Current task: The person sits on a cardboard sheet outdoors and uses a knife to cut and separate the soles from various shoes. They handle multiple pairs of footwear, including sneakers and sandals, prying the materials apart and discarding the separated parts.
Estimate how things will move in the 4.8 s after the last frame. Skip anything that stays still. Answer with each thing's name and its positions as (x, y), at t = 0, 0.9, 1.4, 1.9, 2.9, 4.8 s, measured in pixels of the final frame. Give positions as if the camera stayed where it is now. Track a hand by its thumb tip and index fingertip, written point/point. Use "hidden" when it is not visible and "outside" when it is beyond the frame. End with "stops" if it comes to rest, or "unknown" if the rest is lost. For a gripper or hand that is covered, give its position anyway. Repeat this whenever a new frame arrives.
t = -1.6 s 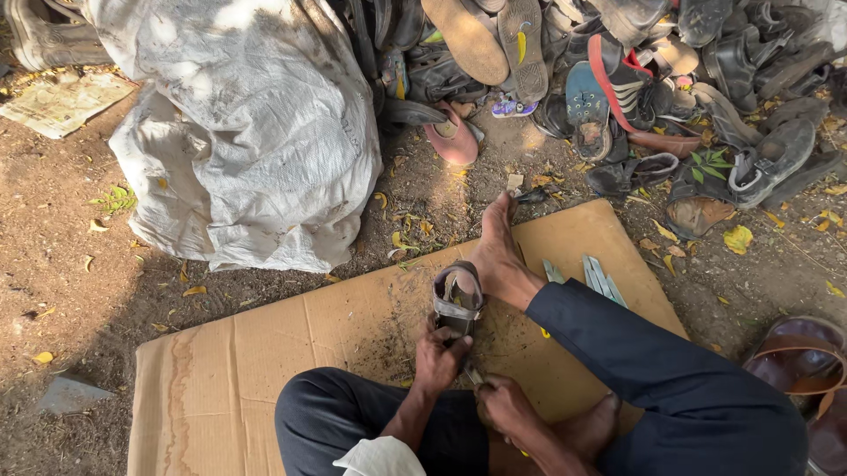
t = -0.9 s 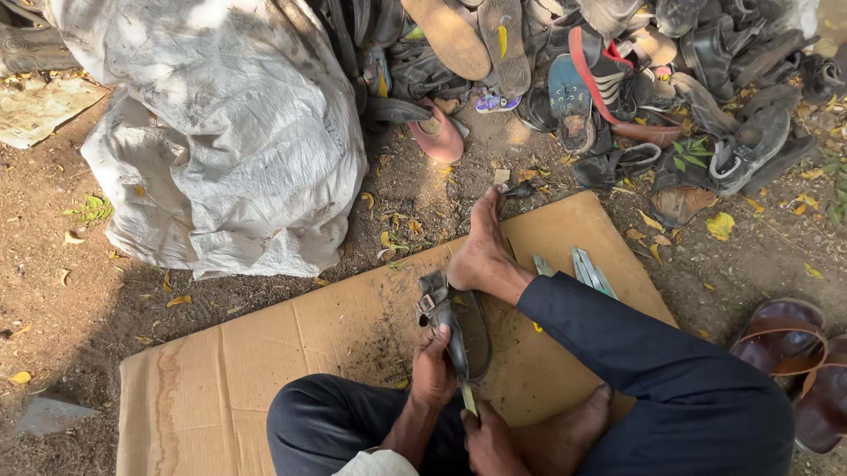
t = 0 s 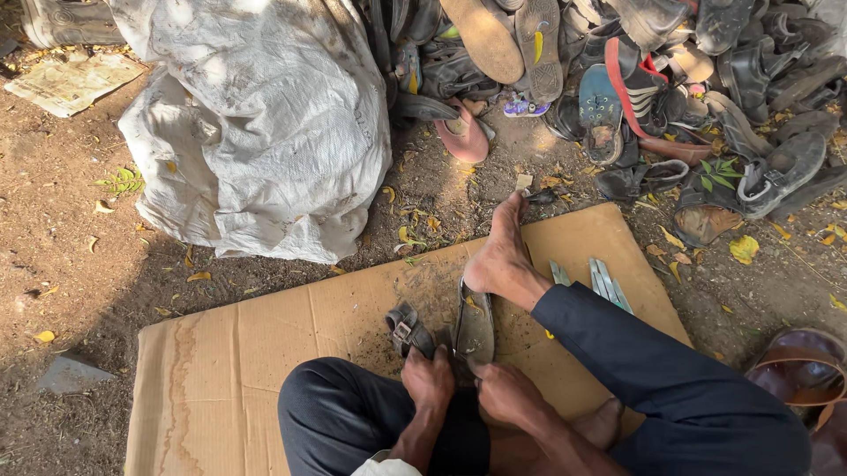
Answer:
grey buckled sandal upper: (410, 332) (420, 373) (423, 382) (441, 308) (494, 323) hidden
yellow-handled knife: (474, 372) (502, 385) (460, 366) (512, 386) (533, 379) (528, 296)
left hand: (441, 345)/(428, 351) (445, 389)/(436, 384) (438, 407)/(432, 402) (480, 347)/(469, 322) (484, 370)/(470, 355) (387, 248)/(368, 227)
right hand: (481, 383)/(474, 371) (469, 296)/(476, 271) (481, 192)/(511, 206) (451, 259)/(503, 192) (459, 213)/(511, 202) (502, 284)/(521, 259)

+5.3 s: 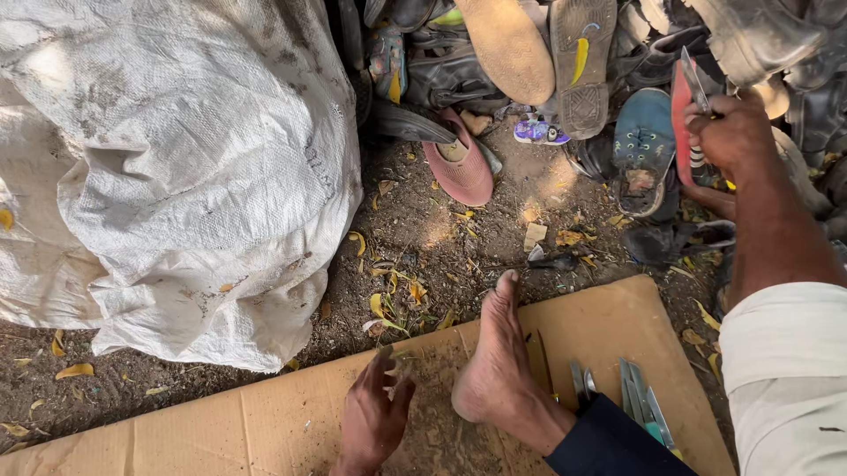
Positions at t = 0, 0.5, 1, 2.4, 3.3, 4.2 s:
yellow-handled knife: (697, 87) (535, 348) outside outside outside outside
black sneaker with white stripes and red lining: (696, 132) (584, 392) outside outside outside outside
left hand: (410, 379)/(384, 346) (392, 375)/(389, 366) (388, 458)/(378, 418) outside outside outside
right hand: (691, 126)/(702, 108) (529, 401)/(511, 383) outside (525, 351)/(567, 323) (509, 349)/(573, 317) (523, 328)/(561, 319)

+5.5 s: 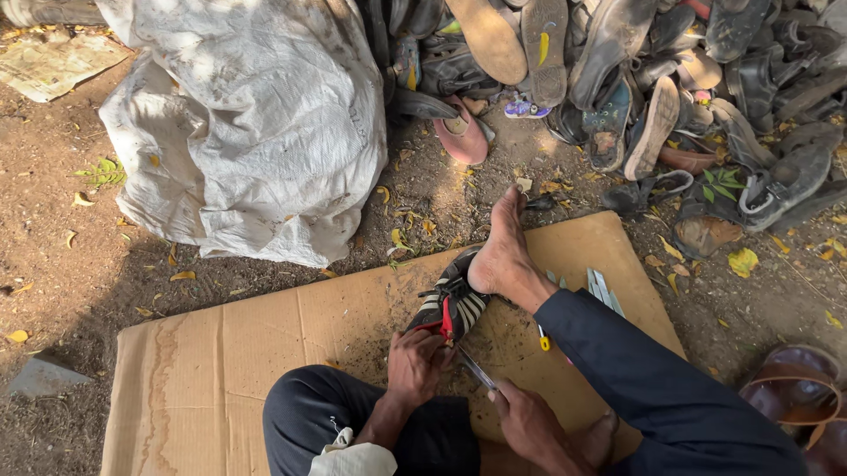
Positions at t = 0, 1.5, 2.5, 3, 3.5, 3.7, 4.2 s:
yellow-handled knife: (479, 373) (473, 353) (480, 397) (481, 366) (480, 370) (453, 351) (464, 368)
left hand: (449, 355)/(443, 346) (450, 353)/(449, 348) (436, 350)/(436, 347) (455, 370)/(452, 364) stops
right hand: (472, 228)/(520, 204) (488, 195)/(517, 208) (476, 220)/(518, 210) (483, 203)/(522, 202) (477, 215)/(525, 204) (477, 214)/(523, 205) (473, 207)/(515, 209)

